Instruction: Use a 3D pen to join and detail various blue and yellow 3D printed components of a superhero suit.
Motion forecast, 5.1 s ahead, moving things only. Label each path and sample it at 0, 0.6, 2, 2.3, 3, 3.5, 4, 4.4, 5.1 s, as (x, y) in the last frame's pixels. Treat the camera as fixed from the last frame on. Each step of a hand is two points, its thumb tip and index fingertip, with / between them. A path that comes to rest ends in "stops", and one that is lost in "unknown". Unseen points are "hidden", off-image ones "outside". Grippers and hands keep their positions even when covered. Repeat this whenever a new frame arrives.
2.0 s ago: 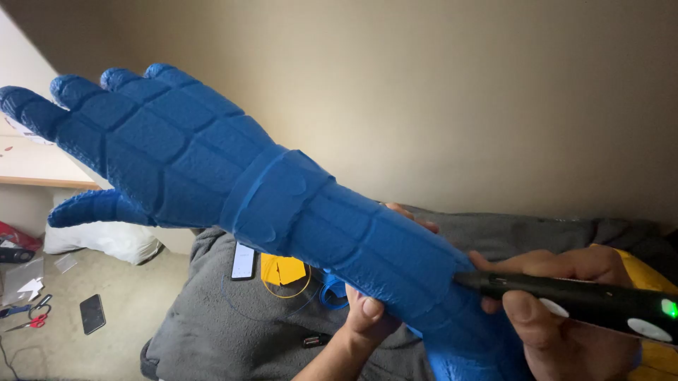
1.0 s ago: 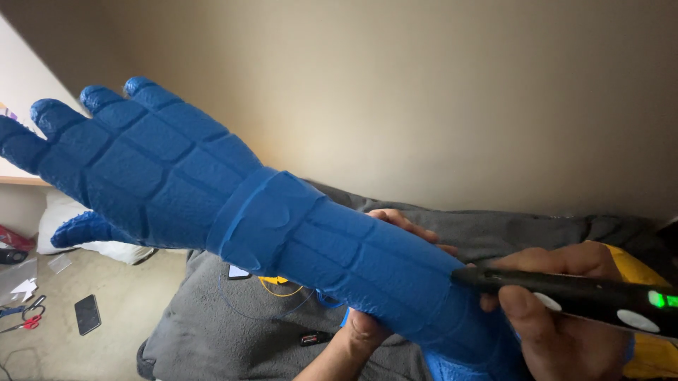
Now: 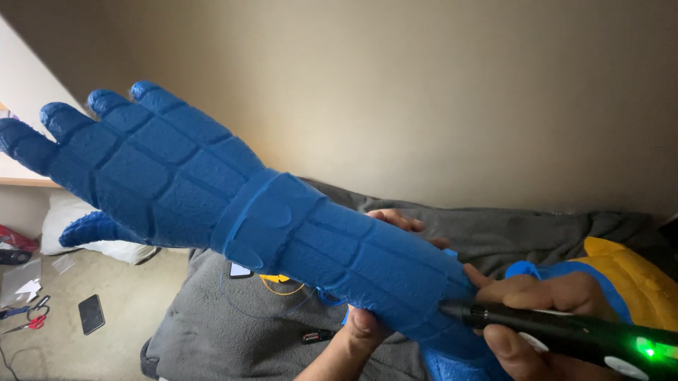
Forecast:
blue 3D printed arm with hand: (269, 222) (266, 228) (293, 181) (287, 177) (282, 184) stops
black and white 3D pen: (606, 344) (610, 322) (601, 316) (593, 295) (566, 272) (564, 284) (564, 300) (570, 307) (559, 326)
left hand: (362, 317)/(378, 209) (362, 318)/(390, 226) (336, 284)/(377, 196) (333, 282)/(374, 190) (322, 288)/(370, 197) (323, 291)/(371, 203) (322, 293)/(376, 211) stops
right hand: (495, 326)/(518, 304) (499, 302)/(522, 288) (496, 303)/(517, 289) (489, 291)/(507, 276) (477, 272)/(489, 260) (474, 288)/(486, 273) (468, 295)/(482, 285) (472, 302)/(485, 282) (458, 318)/(484, 299)

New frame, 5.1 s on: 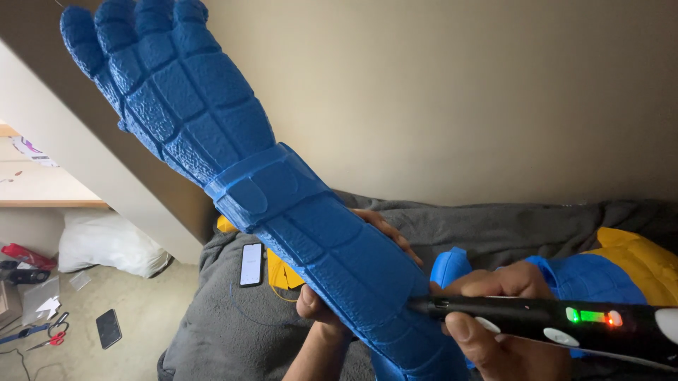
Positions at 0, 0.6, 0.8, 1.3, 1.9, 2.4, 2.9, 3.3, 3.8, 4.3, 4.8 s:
blue 3D printed arm with hand: (269, 189) (270, 189) (267, 192) (265, 193) (266, 197) (267, 197) (270, 194) (274, 195) (277, 198) (278, 202) (280, 204)
black and white 3D pen: (553, 321) (553, 320) (552, 315) (547, 294) (544, 284) (548, 287) (556, 293) (558, 300) (559, 301) (557, 281) (559, 271)
left hand: (311, 290)/(366, 210) (311, 290)/(364, 209) (311, 290)/(365, 211) (309, 294)/(360, 213) (308, 294)/(359, 210) (309, 296)/(362, 213) (313, 295)/(366, 212) (320, 297)/(367, 212) (323, 299)/(372, 216) (320, 298)/(374, 221) (322, 305)/(377, 223)
right hand: (452, 315)/(477, 296) (454, 311)/(478, 293) (457, 305)/(473, 286) (457, 288)/(475, 272) (459, 278)/(474, 263) (459, 283)/(475, 270) (459, 293)/(476, 279) (463, 304)/(480, 291) (465, 307)/(484, 294) (468, 287)/(482, 276) (474, 274)/(480, 264)

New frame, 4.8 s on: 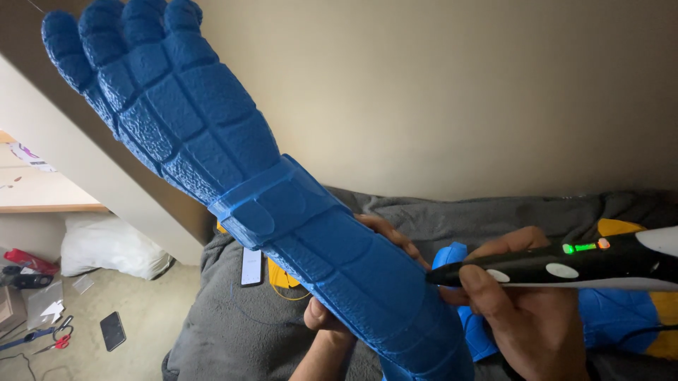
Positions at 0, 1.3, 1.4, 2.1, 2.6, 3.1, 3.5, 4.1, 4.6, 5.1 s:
black and white 3D pen: (556, 264) (554, 312) (553, 312) (553, 314) (560, 305) (553, 275) (559, 273) (561, 283) (565, 288) (566, 282)
left hand: (319, 304)/(374, 220) (314, 292)/(358, 211) (316, 291)/(361, 211) (317, 292)/(357, 209) (318, 297)/(357, 211) (320, 303)/(358, 214) (323, 300)/(370, 214) (320, 301)/(368, 217) (320, 301)/(371, 218) (319, 306)/(363, 214)
right hand: (472, 268)/(478, 259) (461, 300)/(480, 286) (452, 306)/(479, 295) (454, 304)/(474, 294) (464, 293)/(482, 276) (463, 286)/(475, 277) (467, 287)/(481, 275) (468, 295)/(484, 282) (469, 301)/(486, 285) (470, 289)/(484, 278)

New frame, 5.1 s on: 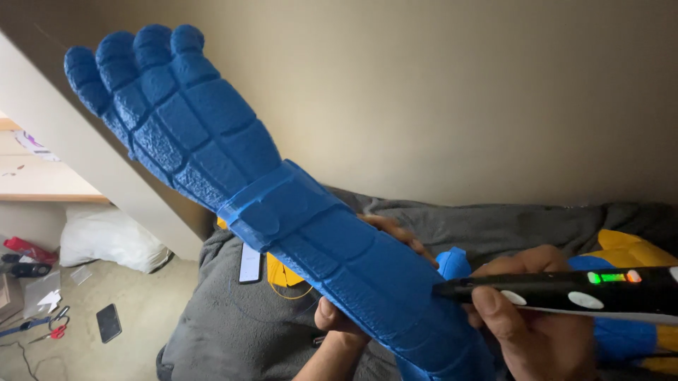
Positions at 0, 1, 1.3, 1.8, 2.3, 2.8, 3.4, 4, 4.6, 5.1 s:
black and white 3D pen: (579, 291) (576, 306) (578, 303) (582, 299) (582, 294) (586, 306) (587, 320) (583, 324) (567, 329) (556, 335)
left hand: (330, 305)/(376, 216) (329, 301)/(368, 212) (329, 303)/(376, 217) (327, 309)/(369, 219) (330, 317)/(375, 222) (331, 308)/(376, 223) (337, 303)/(377, 218) (343, 298)/(376, 214) (345, 289)/(381, 212) (348, 288)/(374, 213)
right hand: (481, 294)/(495, 284) (477, 307)/(492, 291) (481, 301)/(493, 288) (485, 296)/(492, 283) (487, 283)/(492, 272) (488, 299)/(499, 289) (485, 313)/(501, 292) (482, 319)/(503, 298) (474, 323)/(493, 303) (460, 323)/(480, 305)

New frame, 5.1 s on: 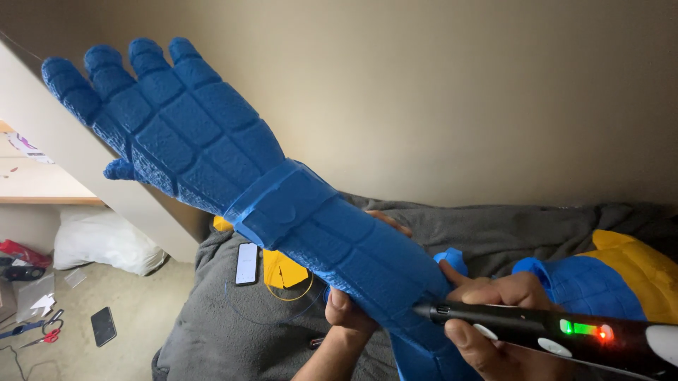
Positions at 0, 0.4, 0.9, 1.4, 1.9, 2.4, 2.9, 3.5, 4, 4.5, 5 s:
blue 3D printed arm with hand: (282, 205) (278, 210) (277, 221) (279, 228) (307, 202) (303, 206) (303, 207) (303, 214) (301, 214) (302, 218) (336, 191)
black and white 3D pen: (550, 331) (576, 313) (579, 306) (583, 297) (588, 294) (580, 307) (578, 316) (584, 309) (579, 317) (583, 311) (586, 301)
left hand: (342, 288)/(369, 212) (339, 294)/(369, 211) (327, 327)/(359, 219) (323, 324)/(370, 226) (329, 275)/(389, 214) (332, 300)/(384, 218) (338, 296)/(379, 215) (340, 305)/(376, 214) (335, 303)/(368, 210) (335, 307)/(370, 210) (325, 276)/(373, 215)
right hand: (456, 321)/(475, 302) (472, 306)/(492, 287) (483, 298)/(498, 281) (487, 295)/(500, 281) (495, 286)/(504, 274) (484, 296)/(500, 279) (485, 308)/(497, 292) (489, 300)/(505, 282) (484, 316)/(489, 298) (488, 300)/(502, 283) (496, 291)/(508, 280)

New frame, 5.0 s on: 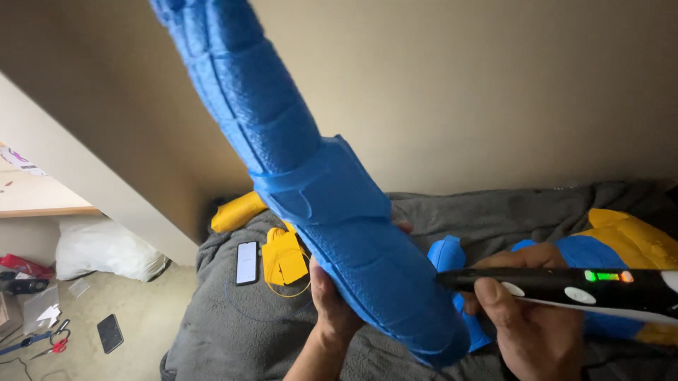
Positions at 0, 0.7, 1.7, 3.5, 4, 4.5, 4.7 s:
black and white 3D pen: (574, 287) (575, 294) (566, 311) (583, 309) (583, 316) (586, 311) (590, 307)
right hand: (486, 281)/(498, 269) (481, 290)/(496, 272) (466, 307)/(490, 295) (537, 276)/(555, 298) (482, 300)/(495, 299) (488, 305)/(499, 302) (489, 302)/(510, 282)

